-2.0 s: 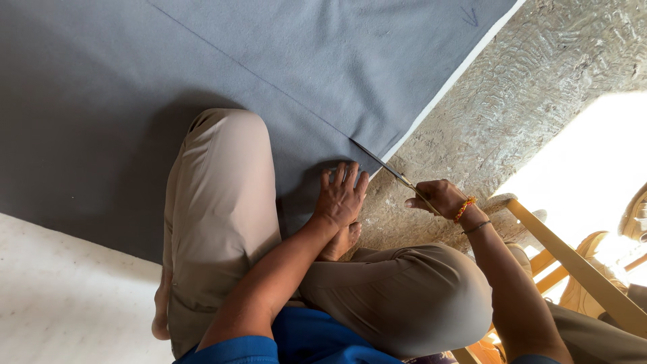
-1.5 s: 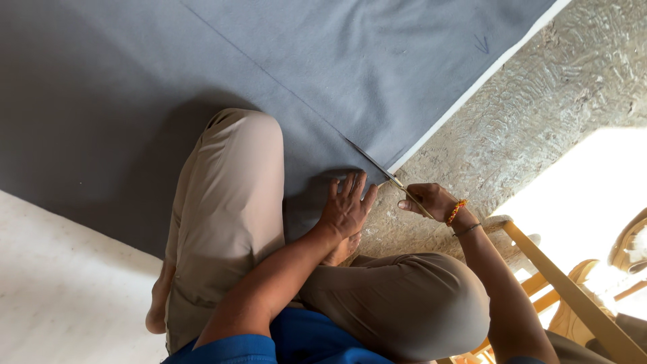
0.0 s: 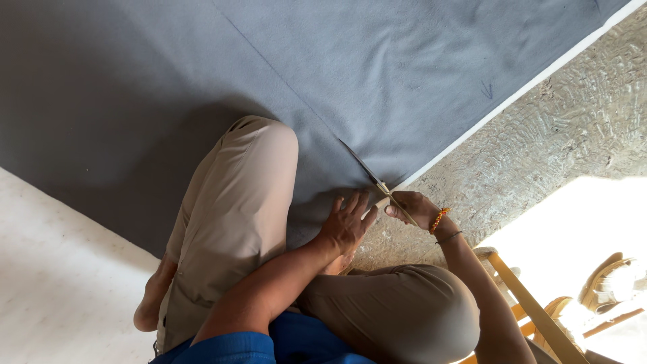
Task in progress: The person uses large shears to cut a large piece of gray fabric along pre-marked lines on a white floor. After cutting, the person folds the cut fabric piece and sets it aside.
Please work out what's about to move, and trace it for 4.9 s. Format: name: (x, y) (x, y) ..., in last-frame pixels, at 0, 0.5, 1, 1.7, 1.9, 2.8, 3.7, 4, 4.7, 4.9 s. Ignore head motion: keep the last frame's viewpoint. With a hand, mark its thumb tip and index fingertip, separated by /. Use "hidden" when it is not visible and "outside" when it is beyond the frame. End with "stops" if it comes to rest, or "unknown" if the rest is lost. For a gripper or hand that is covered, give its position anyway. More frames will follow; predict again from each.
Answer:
large shears with brass handles: (381, 186) (381, 184) (372, 174) (361, 163) (361, 163) (345, 144) (329, 128) (329, 127) (312, 109) (301, 98)
left hand: (350, 233)/(374, 205) (354, 237)/(372, 207) (355, 235)/(372, 208) (353, 248)/(374, 213) (353, 250)/(374, 213) (354, 262)/(374, 215) (353, 248)/(369, 208) (340, 232)/(342, 229) outside outside
right hand: (385, 210)/(397, 214) (383, 208)/(399, 212) (372, 197)/(378, 195) (361, 186)/(372, 190) (361, 186)/(371, 190) (344, 168)/(359, 171) (328, 151)/(341, 154) (327, 151)/(345, 156) (311, 133)/(329, 136) (302, 121)/(315, 121)

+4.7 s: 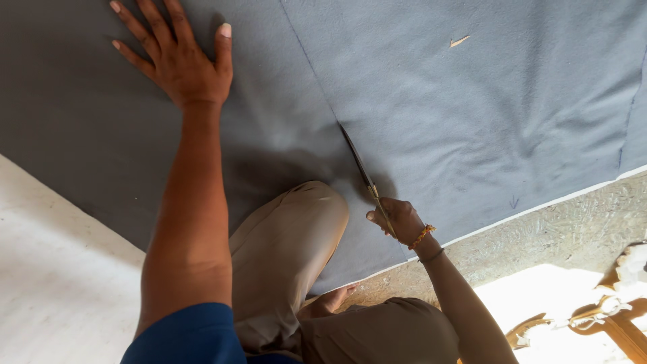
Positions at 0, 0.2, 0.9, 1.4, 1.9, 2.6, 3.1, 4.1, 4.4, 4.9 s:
large shears with brass handles: (372, 190) (369, 183) (361, 167) (354, 155) (353, 151) (343, 127) (337, 112) (323, 80) (310, 53) (299, 29)
left hand: (227, 21)/outside (225, 19)/outside (227, 19)/outside (230, 24)/outside (229, 23)/outside (228, 22)/outside (230, 26)/outside (237, 33)/outside (239, 36)/outside (241, 38)/outside
right hand: (367, 214)/(381, 220) (367, 209)/(376, 210) (354, 191)/(368, 196) (350, 180)/(362, 188) (348, 178)/(361, 185) (337, 156)/(349, 161) (329, 142)/(345, 151) (309, 106)/(331, 123) (298, 83)/(318, 98) (285, 59)/(309, 80)

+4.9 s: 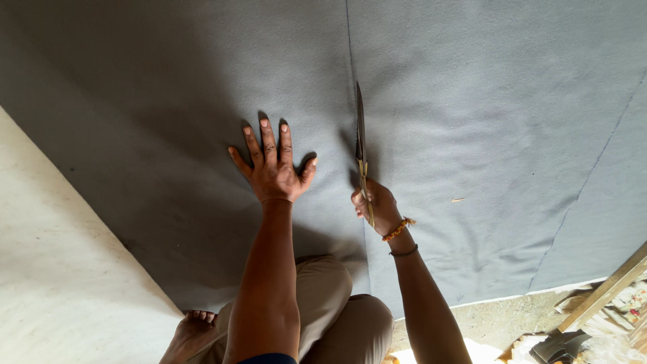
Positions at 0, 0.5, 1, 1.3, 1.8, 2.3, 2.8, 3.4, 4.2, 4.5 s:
large shears with brass handles: (362, 168) (363, 153) (361, 135) (360, 109) (358, 88) (357, 68) (353, 38) outside outside outside
right hand: (351, 193)/(355, 197) (351, 178)/(354, 186) (347, 161)/(353, 171) (349, 136)/(352, 149) (347, 119)/(350, 135) (343, 96)/(349, 116) (335, 66)/(346, 94) (332, 27)/(342, 62) outside/(340, 10) outside

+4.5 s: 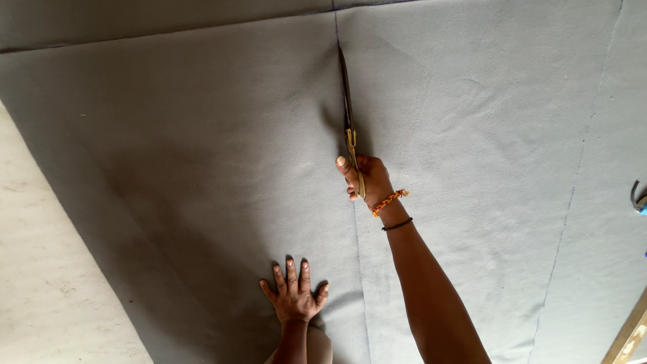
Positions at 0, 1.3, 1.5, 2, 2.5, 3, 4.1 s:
large shears with brass handles: (351, 138) (351, 108) (393, 153) (456, 274) stops
gray fabric piece with teal reverse: (217, 207) (217, 207) (217, 207) (217, 207) (217, 207) (217, 207) (239, 196)
right hand: (337, 158)/(346, 178) (336, 132)/(346, 150) (372, 176)/(373, 188) (437, 294)/(452, 291) (342, 346)/(372, 333) (353, 346)/(378, 329) outside

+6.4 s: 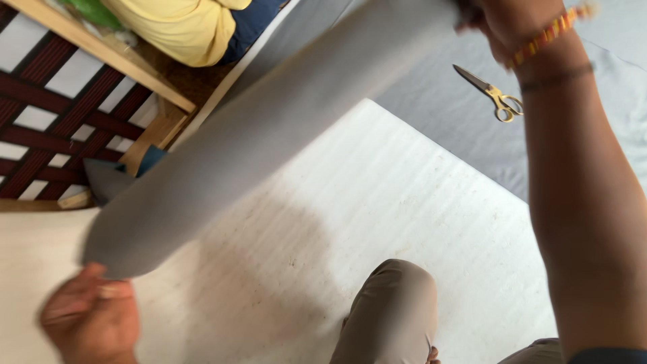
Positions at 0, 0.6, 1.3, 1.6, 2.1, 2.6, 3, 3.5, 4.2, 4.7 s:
gray fabric piece with teal reverse: (268, 131) (328, 184) (358, 219) (358, 219) (354, 217) (355, 217) (352, 216) (351, 213) stops
left hand: (126, 293)/(108, 283) (301, 291)/(289, 286) (301, 241)/(292, 238) (305, 164)/(299, 158) (306, 155)/(304, 155) (293, 163)/(287, 165) (291, 153)/(286, 156) (292, 155)/(280, 157) (348, 135)/(343, 134) (314, 145)/(310, 140)

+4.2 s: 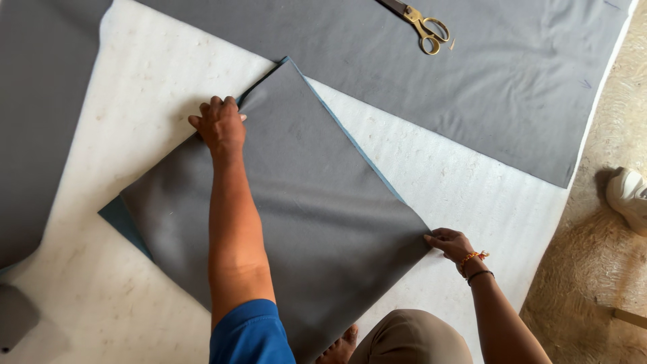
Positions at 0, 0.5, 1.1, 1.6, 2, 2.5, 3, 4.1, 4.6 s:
gray fabric piece with teal reverse: (278, 212) (279, 212) (290, 209) (290, 210) (284, 211) (278, 212) (277, 212) (251, 190) (252, 185)
left hand: (241, 116)/(233, 116) (193, 148)/(182, 143) (156, 208)/(151, 223) (148, 224)/(126, 231) (168, 237)/(136, 238) (315, 210)/(289, 181) (319, 229)/(296, 201) (122, 283)/(110, 278) (245, 278)/(239, 268)
right hand: (426, 237)/(430, 234) (434, 235)/(432, 233) (434, 234)/(433, 231) (436, 235)/(435, 232) (433, 236)/(433, 232) (437, 232)/(435, 230) (430, 237)/(436, 233) (361, 120)/(357, 107) (349, 175)/(348, 169)

